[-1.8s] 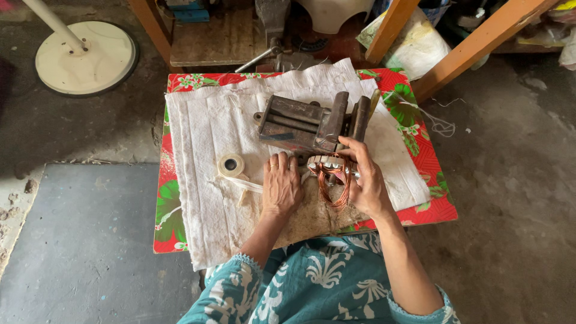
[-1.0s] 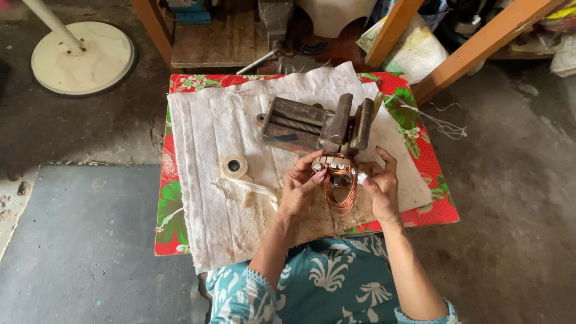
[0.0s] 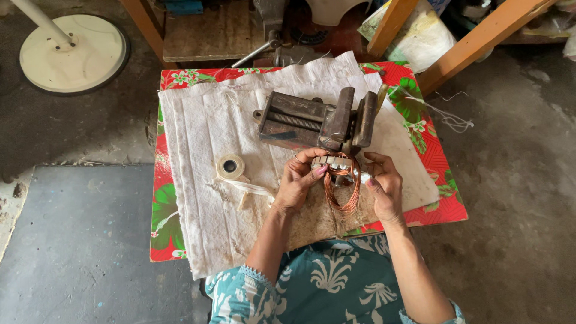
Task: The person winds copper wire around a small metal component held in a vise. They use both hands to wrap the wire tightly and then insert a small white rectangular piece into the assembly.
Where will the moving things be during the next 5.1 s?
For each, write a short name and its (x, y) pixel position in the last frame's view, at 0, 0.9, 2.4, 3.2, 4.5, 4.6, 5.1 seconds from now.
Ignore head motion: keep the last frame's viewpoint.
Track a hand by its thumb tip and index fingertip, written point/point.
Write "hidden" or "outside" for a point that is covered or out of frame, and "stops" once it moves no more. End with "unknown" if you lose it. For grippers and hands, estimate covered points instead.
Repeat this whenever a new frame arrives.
left hand: (326, 169)/(326, 155) (328, 188)/(322, 167) (291, 171)/(297, 161) (302, 156)/(300, 149) (305, 162)/(298, 148) (304, 160)/(300, 146) (303, 153)/(302, 148)
right hand: (368, 181)/(368, 155) (370, 181)/(367, 159) (369, 179)/(361, 176) (370, 178)/(361, 166) (370, 185)/(391, 160) (367, 190)/(396, 161) (347, 167)/(365, 156)

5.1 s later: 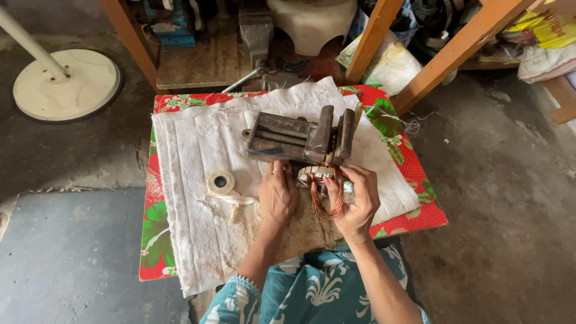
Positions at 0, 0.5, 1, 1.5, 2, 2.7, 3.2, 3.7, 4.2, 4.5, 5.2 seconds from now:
left hand: (288, 169)/(287, 165) (322, 196)/(331, 159) (323, 181)/(329, 161) (322, 182)/(332, 163) (323, 181)/(332, 162) (322, 181)/(332, 161) (322, 181)/(333, 162) (324, 183)/(331, 165) (325, 181)/(331, 163) (325, 182)/(330, 165) (320, 186)/(334, 161)
right hand: (327, 177)/(343, 167) (331, 179)/(341, 176) (336, 179)/(341, 179) (333, 182)/(340, 179) (332, 183)/(339, 187) (333, 178)/(341, 180) (329, 179)/(340, 182) (333, 176)/(342, 181) (329, 182)/(337, 182) (329, 182)/(336, 185) (325, 187)/(331, 192)

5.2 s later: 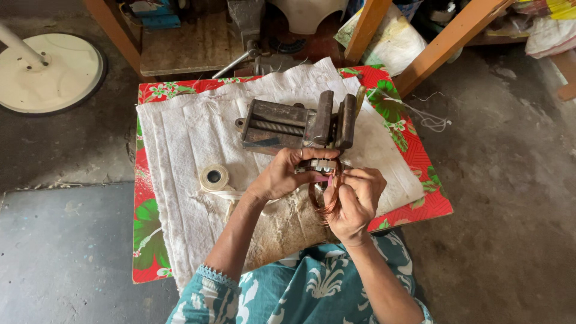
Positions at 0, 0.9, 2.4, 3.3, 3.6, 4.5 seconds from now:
left hand: (322, 179)/(337, 152) (328, 179)/(337, 151) (337, 156)/(338, 156) (334, 157)/(338, 155) (340, 158)/(337, 158) (326, 156)/(337, 152)
right hand: (328, 181)/(334, 186) (331, 190)/(339, 186) (330, 175)/(335, 172) (333, 175)/(337, 169) (334, 176)/(337, 180) (331, 178)/(334, 181)

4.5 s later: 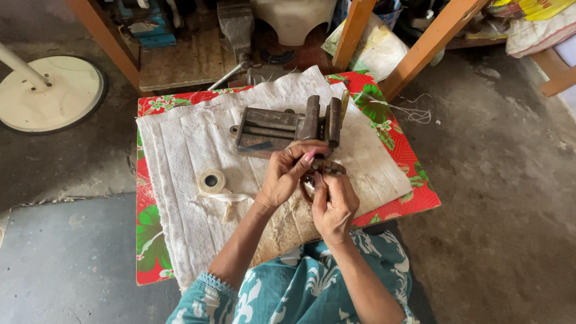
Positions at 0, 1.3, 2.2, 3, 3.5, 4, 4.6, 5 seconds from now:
left hand: (313, 156)/(323, 152) (317, 163)/(326, 158) (263, 163)/(264, 163) (276, 171)/(272, 171) (274, 172)/(272, 170) (279, 168)/(274, 167) (277, 169)/(274, 165) (278, 173)/(274, 163)
right hand: (319, 176)/(322, 179) (325, 176)/(328, 175) (346, 147)/(342, 161) (345, 152)/(338, 164) (352, 153)/(341, 166) (357, 151)/(344, 161) (368, 156)/(354, 154) (321, 139)/(314, 139)

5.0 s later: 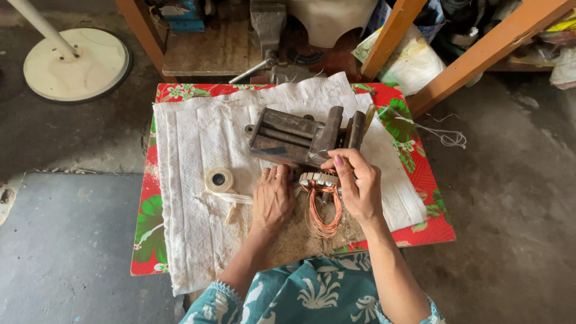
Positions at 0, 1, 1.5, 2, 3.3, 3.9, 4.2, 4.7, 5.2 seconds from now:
copper wire coil: (325, 212) (334, 206) (333, 199) (332, 192) stops
left hand: (288, 181)/(286, 170) (357, 215)/(338, 187) (347, 201)/(337, 187) (340, 191)/(339, 193) (340, 197)/(338, 193) (341, 195)/(339, 191) (336, 197)/(334, 198) (340, 199)/(335, 201) (342, 196)/(336, 197)
right hand: (341, 156)/(332, 153) (350, 161)/(333, 167) (357, 165)/(334, 171) (357, 163)/(334, 169) (349, 180)/(341, 172) (347, 181)/(350, 181) (345, 182)/(348, 183) (360, 185)/(345, 177) (352, 170)/(343, 171)

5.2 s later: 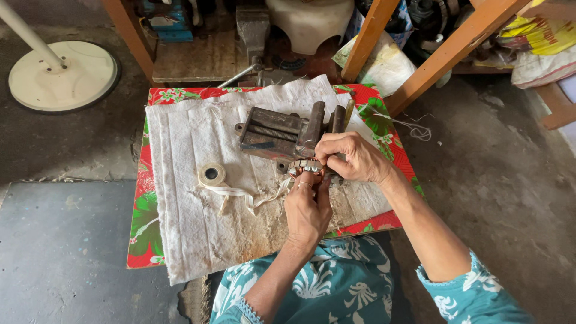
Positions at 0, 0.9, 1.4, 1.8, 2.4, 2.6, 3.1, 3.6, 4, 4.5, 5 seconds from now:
small white rectangular piece: hidden hidden hidden hidden hidden hidden hidden hidden (360, 161) (336, 164) (352, 153)
left hand: (325, 181)/(319, 182) (328, 179)/(322, 177) (319, 183)/(317, 185) (320, 183)/(318, 175) (320, 184)/(322, 174) (320, 187)/(320, 181) (315, 199)/(318, 180) stops
right hand: (332, 158)/(324, 159) (336, 162)/(329, 163) (343, 160)/(328, 156) (337, 171)/(331, 161) (334, 174)/(332, 166) (342, 171)/(340, 165) (363, 131)/(362, 109) (349, 165)/(352, 159) (359, 163)/(362, 155) (335, 172)/(341, 151) (347, 167)/(357, 148)

